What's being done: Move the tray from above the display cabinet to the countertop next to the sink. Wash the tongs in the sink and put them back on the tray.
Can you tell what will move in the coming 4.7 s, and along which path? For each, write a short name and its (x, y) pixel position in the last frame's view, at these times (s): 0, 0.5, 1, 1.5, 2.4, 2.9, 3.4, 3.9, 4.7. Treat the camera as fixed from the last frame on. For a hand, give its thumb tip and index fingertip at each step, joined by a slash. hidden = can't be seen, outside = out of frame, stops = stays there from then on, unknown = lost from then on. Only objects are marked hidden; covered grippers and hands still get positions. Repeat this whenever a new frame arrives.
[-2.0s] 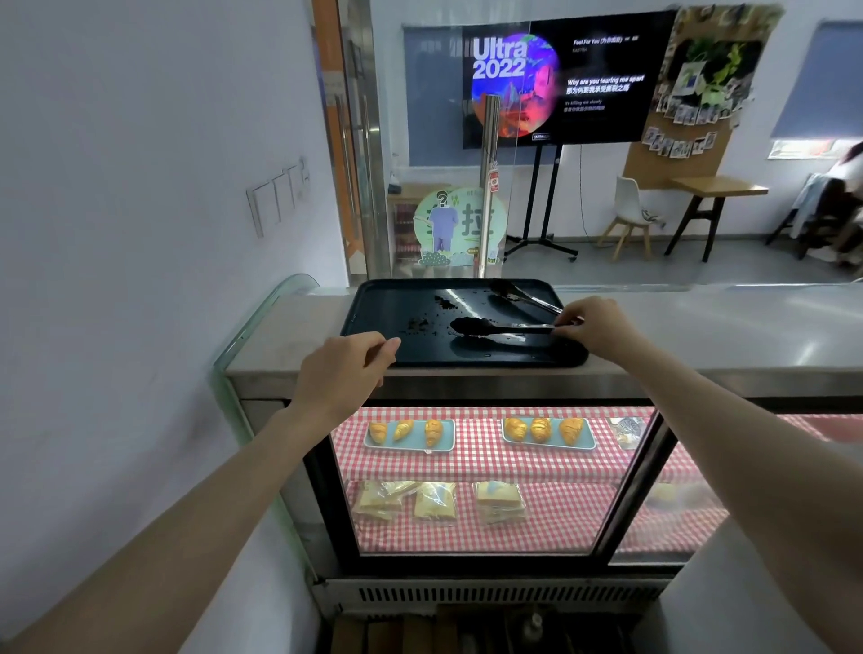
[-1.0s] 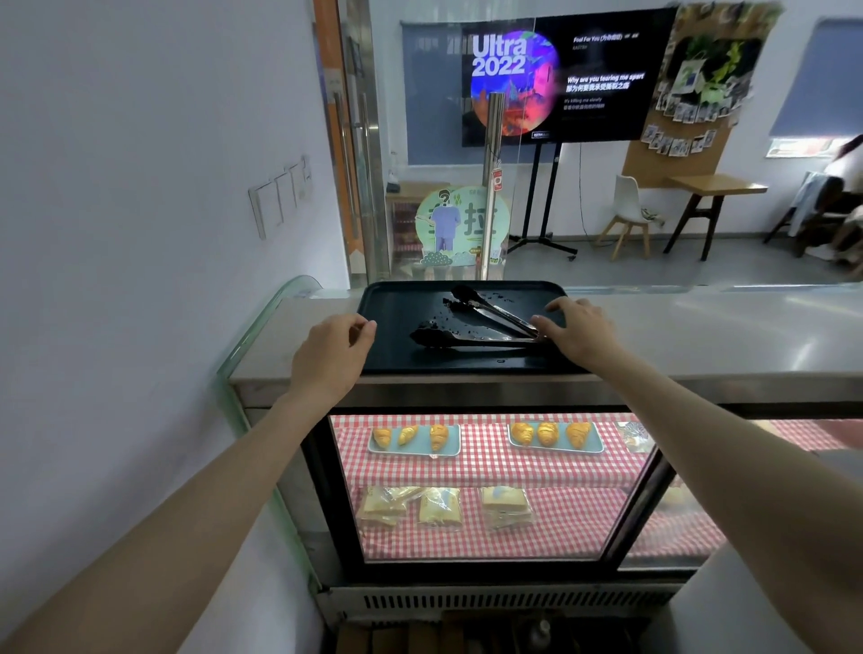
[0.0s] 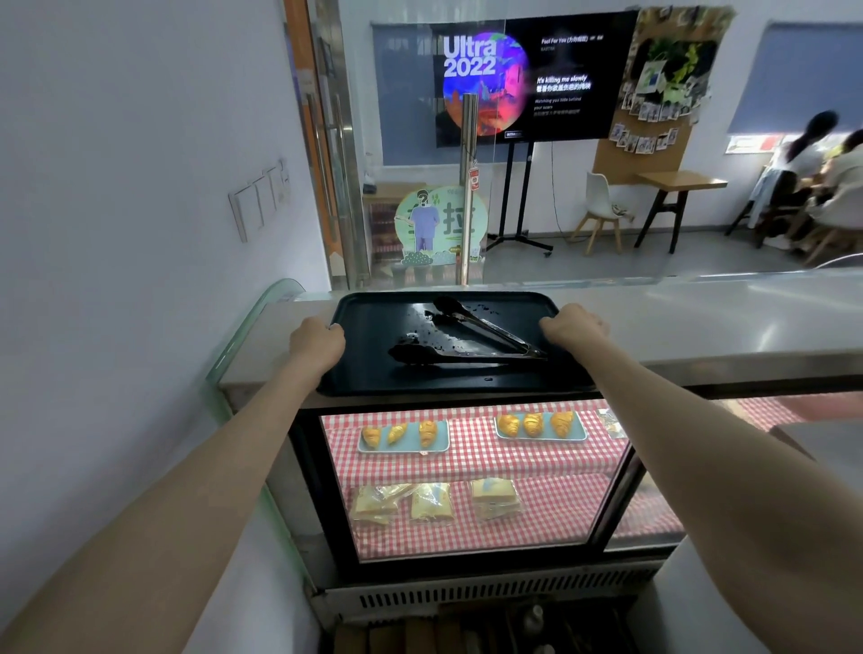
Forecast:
dark teal tray: (448, 341) (435, 382) (447, 467) outside outside hidden hidden hidden hidden
left hand: (333, 328)/(330, 342) (307, 356)/(301, 376) (289, 448)/(283, 456) outside unknown
right hand: (544, 321)/(562, 330) (556, 351)/(571, 363) (606, 429)/(611, 413) (603, 565)/(602, 529) outside unknown

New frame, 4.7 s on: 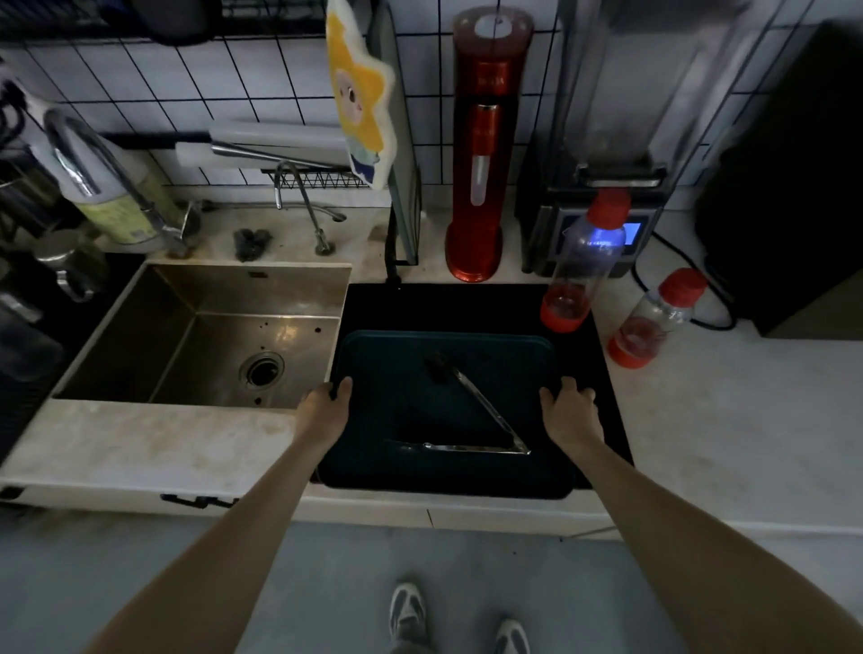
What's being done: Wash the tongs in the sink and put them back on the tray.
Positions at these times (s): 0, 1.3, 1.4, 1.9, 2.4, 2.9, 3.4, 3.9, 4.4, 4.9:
metal tongs: (472, 423) (452, 405) (445, 398) (384, 371) (263, 347) (225, 357) (197, 344) (192, 340) (196, 341) (200, 345)
left hand: (345, 377)/(345, 402) (300, 403)/(310, 408) (292, 408)/(301, 410) (259, 406)/(271, 408) (200, 369)/(195, 381) (155, 360)/(175, 369) (145, 341)/(148, 346) (139, 324)/(147, 333) (143, 324)/(148, 334) (150, 328)/(154, 339)
right hand: (545, 388)/(564, 382) (451, 443)/(464, 374) (447, 433)/(460, 367) (363, 384)/(368, 365) (206, 344)/(226, 336) (145, 353)/(173, 348) (182, 269)/(194, 276) (182, 223)/(179, 206) (195, 228)/(187, 212) (206, 228)/(188, 205)

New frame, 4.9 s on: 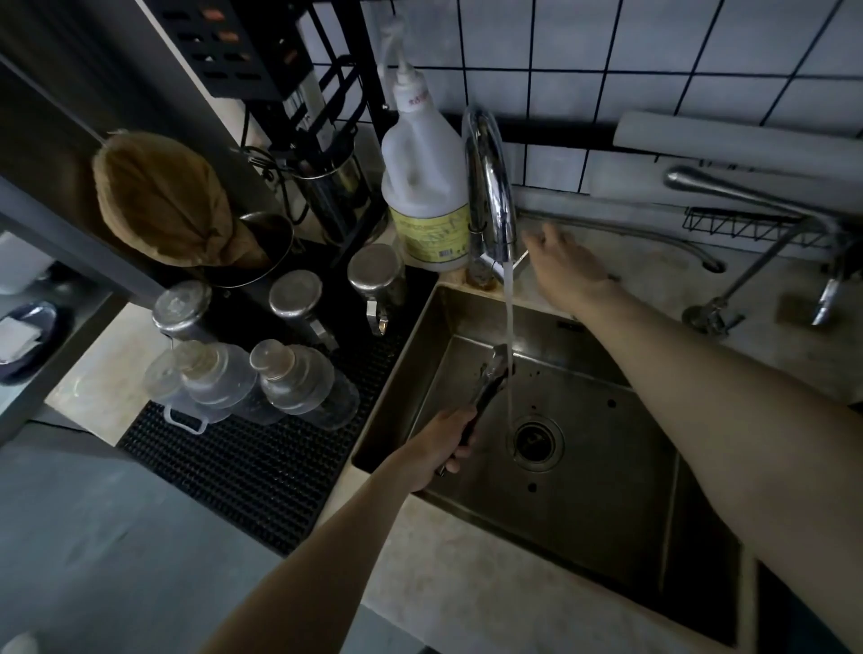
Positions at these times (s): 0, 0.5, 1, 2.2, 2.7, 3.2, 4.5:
metal tongs: (479, 402) (487, 414) (503, 414) (504, 399) (511, 398) (501, 396) (493, 393)
steel wool scrubber: (579, 292) (573, 292) (549, 332) (522, 357) (537, 364) (520, 361) (528, 369)
left hand: (472, 411)/(477, 430) (486, 410)/(493, 434) (498, 401)/(505, 435) (495, 399)/(490, 417) (500, 403)/(502, 417) (487, 422)/(471, 402) (479, 384)/(492, 411)
right hand: (552, 273)/(531, 233) (573, 312)/(573, 286) (539, 358)/(539, 310) (522, 380)/(512, 345) (539, 378)/(530, 355) (517, 381)/(506, 352) (522, 381)/(523, 359)

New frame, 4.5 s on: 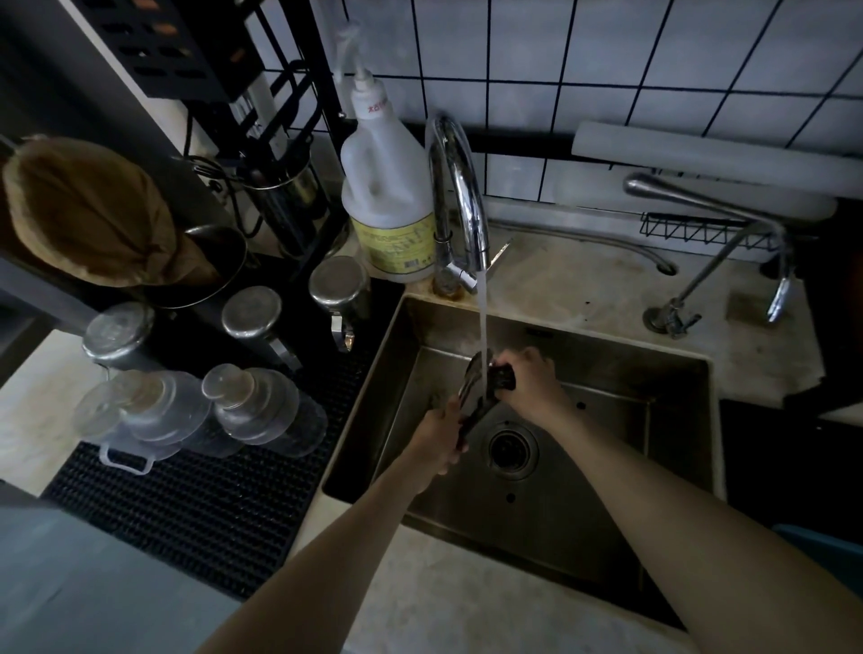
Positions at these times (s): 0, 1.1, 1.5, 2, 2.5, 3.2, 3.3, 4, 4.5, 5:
steel wool scrubber: (502, 378) (506, 356) (486, 374) (516, 349) (507, 360) (492, 382) (495, 381) (502, 384) (514, 339) (544, 278)
left hand: (453, 396)/(468, 423) (475, 407)/(480, 416) (483, 404)/(490, 411) (471, 410)/(478, 426) (468, 397)/(478, 414) (467, 376)/(485, 421) (467, 384)/(481, 431) (466, 390)/(480, 433) (465, 398)/(474, 436) (472, 399)/(479, 426)
right hand: (497, 390)/(496, 368) (496, 374)/(492, 346) (479, 394)/(469, 368) (501, 360)/(511, 337) (496, 375)/(504, 352) (474, 396)/(474, 380) (477, 396)/(478, 378) (490, 402)/(493, 381) (502, 350)/(509, 323) (535, 292)/(549, 267)

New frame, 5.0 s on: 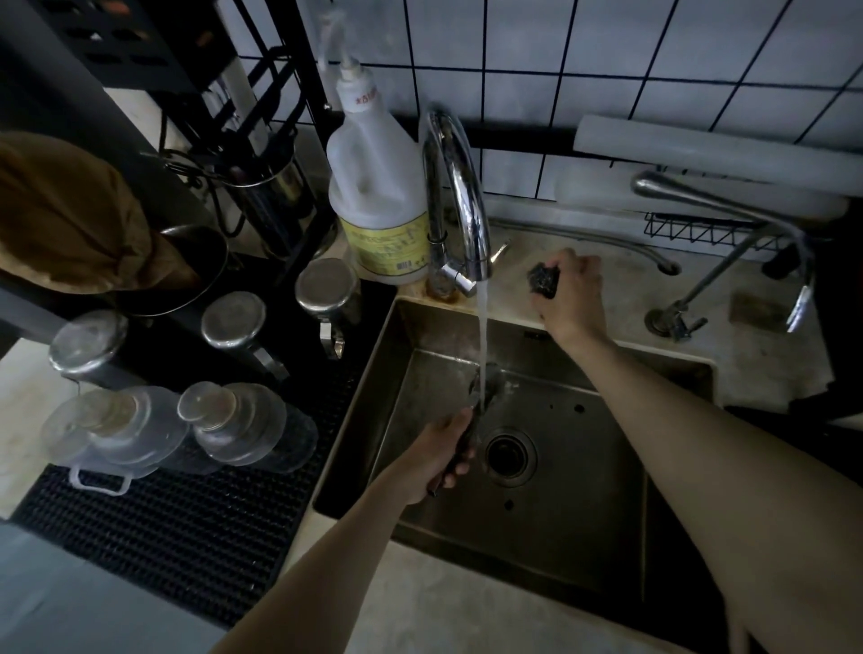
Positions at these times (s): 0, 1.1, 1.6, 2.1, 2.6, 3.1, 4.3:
metal tongs: (471, 423) (467, 430) (476, 421) (507, 425) (664, 465) outside outside
steel wool scrubber: (543, 281) (556, 298) stops
left hand: (470, 409)/(477, 436) (469, 423)/(473, 437) (484, 433)/(472, 431) (523, 454)/(491, 417) (718, 522)/(642, 438) outside/(843, 469) outside
right hand: (534, 295)/(548, 269) (507, 279)/(496, 243) (494, 326)/(486, 288) (543, 406)/(540, 401) (726, 464)/(719, 483) outside outside

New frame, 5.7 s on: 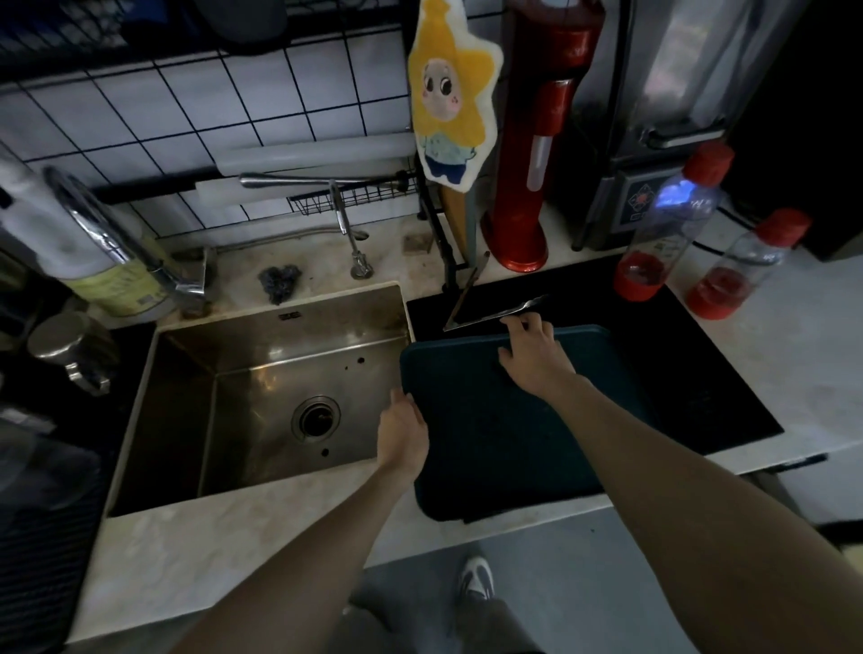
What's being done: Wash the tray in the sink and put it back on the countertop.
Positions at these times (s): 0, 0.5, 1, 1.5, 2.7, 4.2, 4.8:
dark teal tray: (523, 418) (410, 437) (258, 421) (246, 400) (258, 386) (274, 390) (274, 394)
steel wool scrubber: (279, 282) (279, 282) (279, 282) (279, 282) hidden (283, 287) (225, 351)
left hand: (409, 395)/(415, 404) (280, 406)/(295, 414) (101, 416)/(123, 411) (95, 392)/(115, 388) (143, 370)/(141, 366) (176, 368)/(176, 365) (181, 366)/(185, 362)
right hand: (502, 348)/(506, 318) (413, 359)/(403, 328) (266, 359)/(255, 332) (244, 329)/(241, 306) (223, 275)/(215, 267) (270, 299)/(274, 267) (221, 372)/(216, 337)

